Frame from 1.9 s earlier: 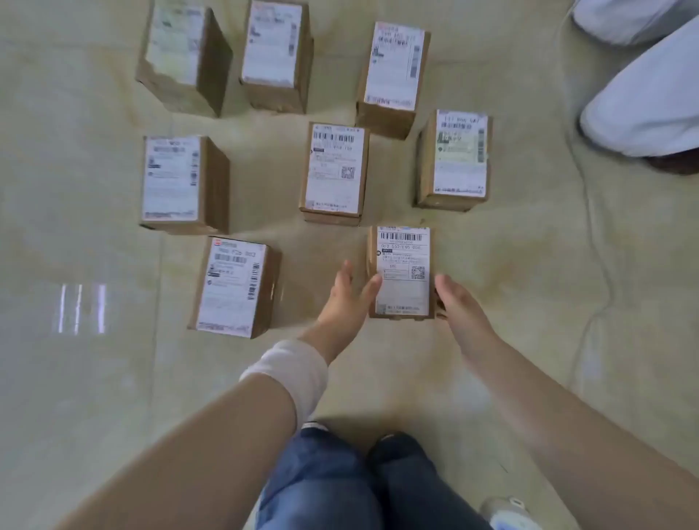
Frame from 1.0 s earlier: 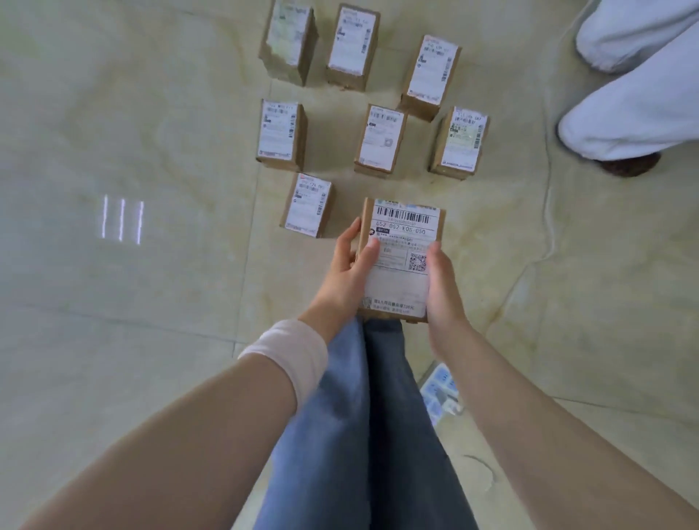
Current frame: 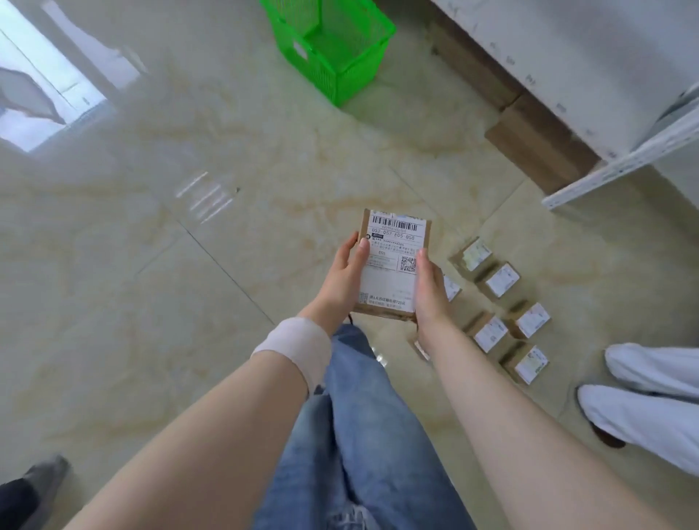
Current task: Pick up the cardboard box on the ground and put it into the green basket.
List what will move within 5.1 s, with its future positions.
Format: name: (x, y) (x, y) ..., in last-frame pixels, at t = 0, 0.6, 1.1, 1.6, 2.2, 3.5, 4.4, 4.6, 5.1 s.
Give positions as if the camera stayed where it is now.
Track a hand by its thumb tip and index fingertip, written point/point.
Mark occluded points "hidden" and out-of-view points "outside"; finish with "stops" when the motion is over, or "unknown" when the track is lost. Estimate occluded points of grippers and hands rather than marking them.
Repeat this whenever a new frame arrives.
small cardboard box with QR-code label: (392, 264) (285, 33) outside outside (342, 33) (351, 53) (356, 50) stops
left hand: (367, 241)/(361, 236) outside/(256, 6) outside outside (336, 18)/(339, 23) (338, 51)/(334, 55) (347, 26)/(340, 35) outside/(344, 12) (372, 8)/(368, 25)
right hand: (416, 250)/(404, 259) (304, 9)/(299, 39) outside outside (349, 32)/(347, 38) (363, 55)/(363, 59) (356, 29)/(366, 42) (358, 5)/(363, 19) (384, 29)/(382, 48)

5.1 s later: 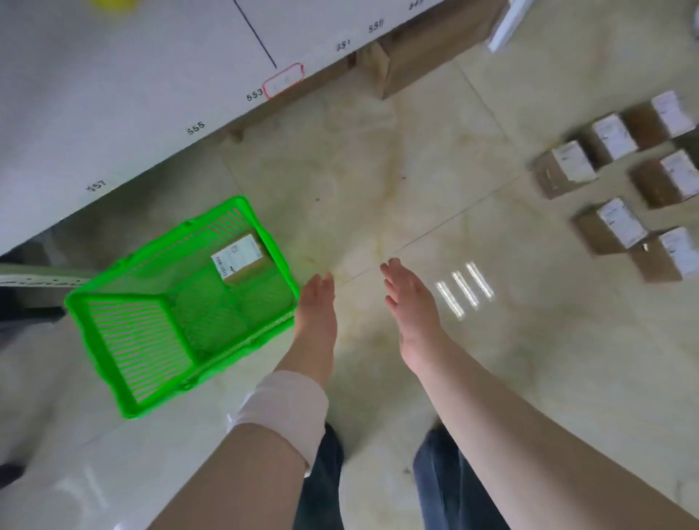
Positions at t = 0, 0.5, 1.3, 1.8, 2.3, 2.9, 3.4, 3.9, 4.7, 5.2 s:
small cardboard box labelled 900 F26 003: (668, 255) (668, 255) (668, 255) (668, 255) (668, 255) (672, 256) (673, 254) outside hidden hidden
left hand: (328, 271)/(327, 274) (690, 216)/(642, 214) outside unknown
right hand: (388, 261)/(385, 260) outside outside outside outside (688, 244)/(675, 249) outside/(656, 238) outside unknown

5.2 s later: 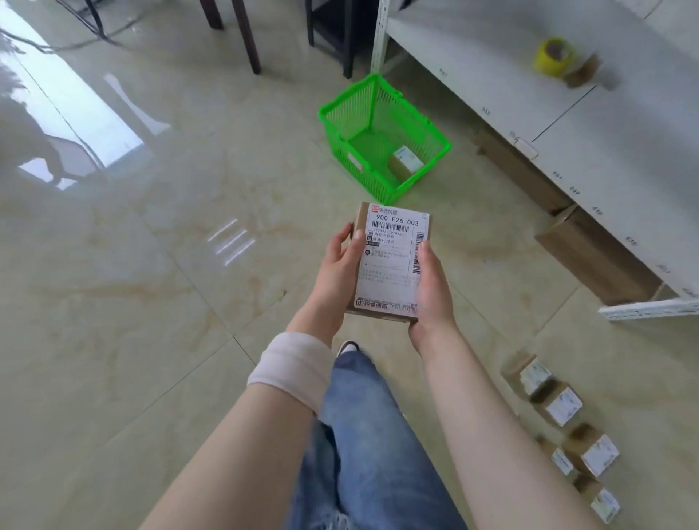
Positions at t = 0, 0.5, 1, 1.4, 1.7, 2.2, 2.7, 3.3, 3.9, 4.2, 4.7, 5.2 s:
small cardboard box labelled 900 F26 003: (390, 261) (330, 101) (369, 46) (395, 101) (393, 142) (402, 151) (406, 152) (414, 149) stops
left hand: (364, 231)/(356, 223) (305, 69)/(304, 76) (358, 12)/(355, 26) (392, 80)/(387, 88) (399, 121)/(396, 130) (405, 133)/(399, 139) (403, 136)/(393, 142) (401, 141)/(398, 141) (417, 118)/(413, 119) (429, 110)/(426, 118) (470, 200)/(462, 210) (637, 414)/(616, 412)
right hand: (416, 240)/(400, 241) (349, 73)/(346, 97) (387, 34)/(386, 52) (405, 92)/(408, 103) (403, 137)/(406, 142) (403, 157)/(403, 169) (417, 156)/(419, 166) (422, 152)/(433, 156) (417, 124)/(429, 135) (442, 117)/(445, 132) (503, 228)/(497, 243) (655, 468)/(633, 465)

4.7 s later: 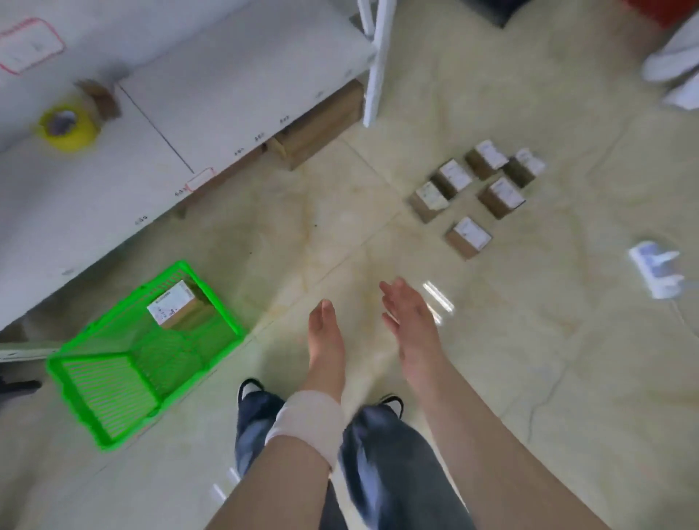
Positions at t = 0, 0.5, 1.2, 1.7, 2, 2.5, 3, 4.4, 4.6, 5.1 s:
small cardboard box with yellow-stained label 133 R06 0A7: (525, 166) (525, 166) (525, 166) (525, 166) (525, 166) (525, 166) (525, 166) outside outside (695, 289)
left hand: (329, 301)/(329, 301) (605, 186)/(581, 192) outside outside outside/(698, 37) (691, 24)/(674, 37) (562, 147)/(550, 158) outside outside outside/(674, 333)
right hand: (392, 282)/(393, 278) (674, 191)/(644, 197) outside outside outside outside (584, 133)/(576, 139) outside outside outside/(662, 272)

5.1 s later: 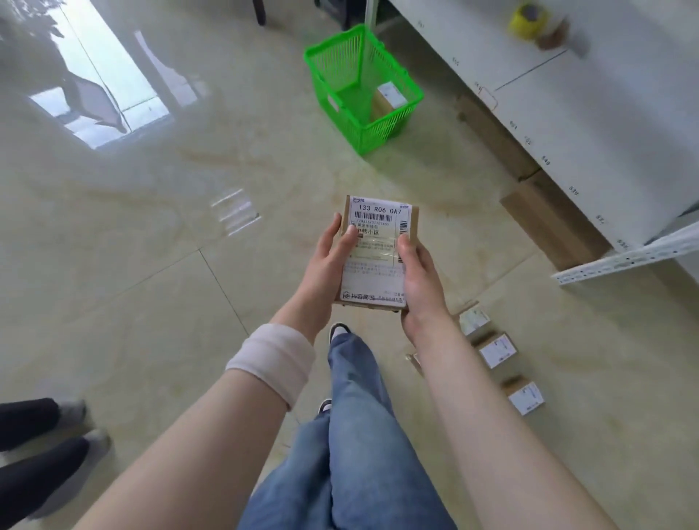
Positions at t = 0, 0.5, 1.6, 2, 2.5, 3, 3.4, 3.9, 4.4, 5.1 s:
small cardboard box with yellow-stained label 133 R06 0A7: (377, 252) (290, 74) (346, 2) (357, 66) (356, 95) (356, 91) (361, 83) stops
left hand: (357, 228)/(348, 213) (271, 41)/(268, 55) outside (363, 57)/(360, 61) (363, 89)/(360, 89) (358, 79)/(358, 82) (348, 75)/(348, 80) (348, 77)/(350, 83) (364, 22)/(362, 33) (392, 2)/(398, 19)
right hand: (396, 236)/(392, 236) (301, 53)/(307, 68) outside/(359, 6) (359, 63)/(364, 74) (356, 99)/(358, 96) (359, 96)/(356, 99) (370, 85)/(369, 91) (366, 81)/(373, 91) (379, 21)/(380, 40) (385, 16)/(387, 40)

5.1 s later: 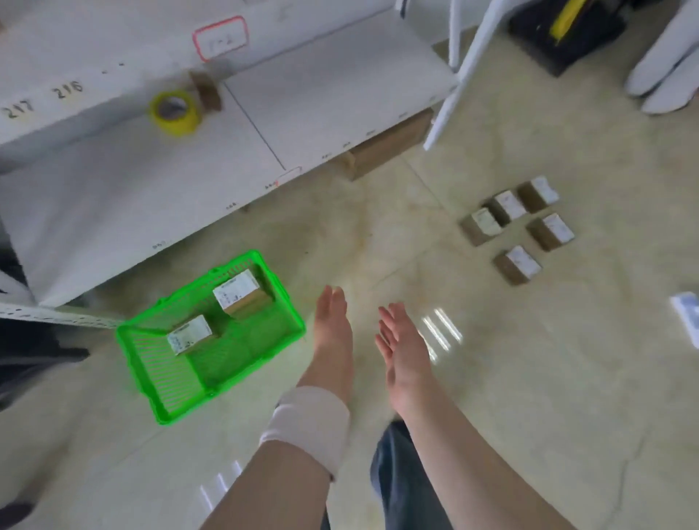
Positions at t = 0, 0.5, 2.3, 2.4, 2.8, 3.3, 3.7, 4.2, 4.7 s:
small cardboard box with QR-code label: (552, 231) (552, 231) (552, 231) (552, 231) (557, 235) (619, 213) outside (660, 351) (510, 434)
left hand: (338, 293)/(330, 283) (679, 353)/(640, 337) unknown
right hand: (388, 306)/(384, 303) outside (660, 196)/(646, 204) (620, 204)/(610, 210) (561, 223)/(553, 229) (628, 194)/(606, 204) outside/(693, 175) (670, 325)/(648, 326) (506, 411)/(494, 406)

